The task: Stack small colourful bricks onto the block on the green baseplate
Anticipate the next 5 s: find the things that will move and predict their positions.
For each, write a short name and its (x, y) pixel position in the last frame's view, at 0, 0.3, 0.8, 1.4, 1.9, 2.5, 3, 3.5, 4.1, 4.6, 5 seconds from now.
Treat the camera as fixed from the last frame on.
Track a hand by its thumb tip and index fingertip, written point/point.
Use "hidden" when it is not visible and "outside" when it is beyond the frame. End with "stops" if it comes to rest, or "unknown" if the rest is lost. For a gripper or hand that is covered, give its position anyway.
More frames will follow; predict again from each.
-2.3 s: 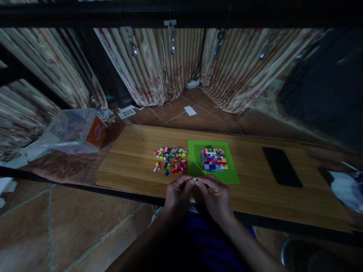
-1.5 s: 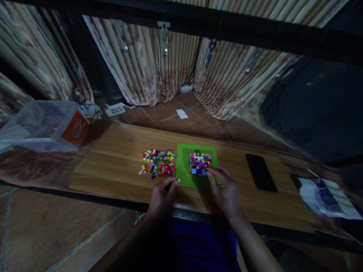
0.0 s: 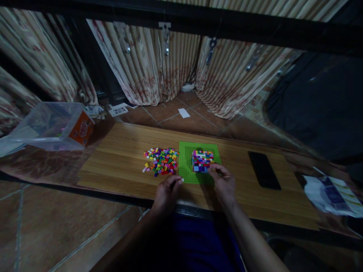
small white brick: (183, 180) (182, 179) (184, 181) (193, 179) (210, 171) (210, 169) (211, 168) hidden hidden hidden hidden
small yellow brick: hidden hidden (182, 182) (183, 182) (182, 182) (182, 182) (182, 182) (182, 182) (182, 180) (181, 181) (195, 175)
right hand: (210, 168)/(210, 167) (195, 180)/(192, 175) (187, 182)/(181, 180) (196, 182)/(191, 177) (211, 174)/(209, 171) (211, 171)/(209, 170) (211, 169)/(212, 168) (210, 167)/(213, 168) (212, 172)/(211, 169) (185, 184)/(182, 182) (199, 177)/(196, 176)

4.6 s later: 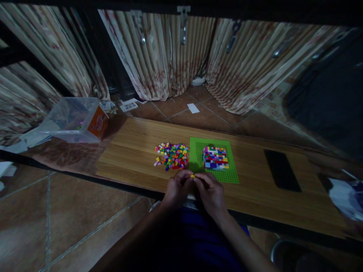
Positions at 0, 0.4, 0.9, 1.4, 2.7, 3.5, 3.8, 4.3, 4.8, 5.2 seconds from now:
small yellow brick: (192, 176) (207, 170) (218, 165) (220, 166) hidden hidden hidden hidden hidden hidden
small purple brick: hidden hidden hidden hidden hidden hidden (209, 162) (218, 159) (218, 160) hidden
left hand: (193, 179)/(194, 176) (194, 180)/(194, 174) (200, 181)/(202, 172) (216, 180)/(218, 165) (189, 175)/(193, 168) (182, 160)/(184, 161) (205, 165)/(209, 163) (216, 163)/(219, 162) (215, 163)/(218, 162) (215, 163)/(217, 160)
right hand: (196, 179)/(193, 176) (211, 173)/(208, 172) (219, 168)/(220, 168) (222, 169)/(223, 169) (224, 175)/(218, 166) (235, 181)/(232, 175) stops

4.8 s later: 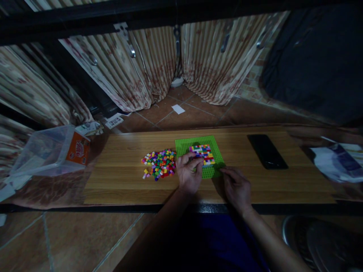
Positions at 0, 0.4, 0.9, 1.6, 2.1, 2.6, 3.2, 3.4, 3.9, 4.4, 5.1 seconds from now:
small white brick: hidden hidden hidden hidden hidden hidden (180, 180) (183, 182) (193, 174) (202, 166) (202, 161)
small orange brick: hidden hidden hidden hidden hidden hidden (178, 179) (181, 180) (189, 179) stops
left hand: (201, 162)/(204, 160) (201, 162)/(202, 159) (203, 166)/(205, 164) (186, 172)/(187, 163) (162, 174)/(163, 170) (163, 174)/(164, 172) (178, 181)/(180, 179) (182, 183)/(183, 181) (188, 183)/(189, 182) stops
right hand: (225, 174)/(219, 172) (226, 174)/(220, 172) (225, 175)/(220, 173) (225, 176)/(221, 173) (224, 176)/(221, 173) (224, 175)/(220, 173) (201, 181)/(197, 176) (189, 183)/(184, 178) (192, 182)/(188, 182) (205, 169)/(202, 167) (204, 164)/(201, 165)

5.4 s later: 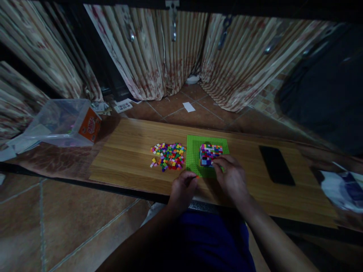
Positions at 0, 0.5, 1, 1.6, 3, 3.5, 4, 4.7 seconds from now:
small orange brick: (197, 176) (197, 176) (197, 176) (196, 176) (209, 160) (209, 160) (209, 159) hidden
right hand: (215, 163)/(211, 165) (216, 167)/(211, 164) (216, 169)/(209, 164) (200, 177)/(196, 174) (211, 161)/(209, 161) (211, 164)/(209, 162) stops

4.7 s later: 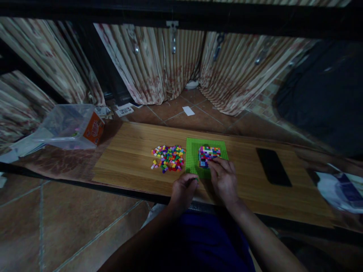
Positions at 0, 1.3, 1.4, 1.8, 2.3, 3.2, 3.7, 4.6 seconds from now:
left hand: (197, 181)/(199, 178) (206, 166)/(208, 164) (206, 165)/(209, 164) (207, 165)/(209, 163) (207, 165)/(209, 164) (196, 167)/(197, 161) (177, 158)/(180, 157) (203, 161)/(210, 161)
right hand: (211, 167)/(206, 163) (224, 178)/(220, 175) (224, 178)/(220, 176) (224, 179)/(219, 175) (214, 171)/(209, 163) (213, 173)/(209, 163) (216, 178)/(212, 170) (228, 181)/(224, 177)

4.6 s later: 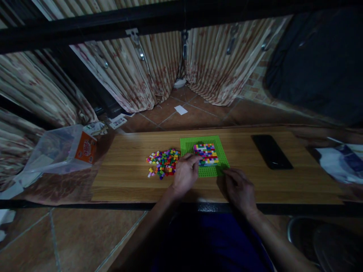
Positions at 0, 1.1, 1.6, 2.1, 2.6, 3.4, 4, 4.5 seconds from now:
left hand: (198, 161)/(205, 159) (199, 162)/(206, 154) (198, 168)/(207, 155) (201, 173)/(210, 160) (186, 177)/(190, 166) (158, 179)/(160, 174) (161, 175)/(165, 172) (164, 173)/(168, 168)

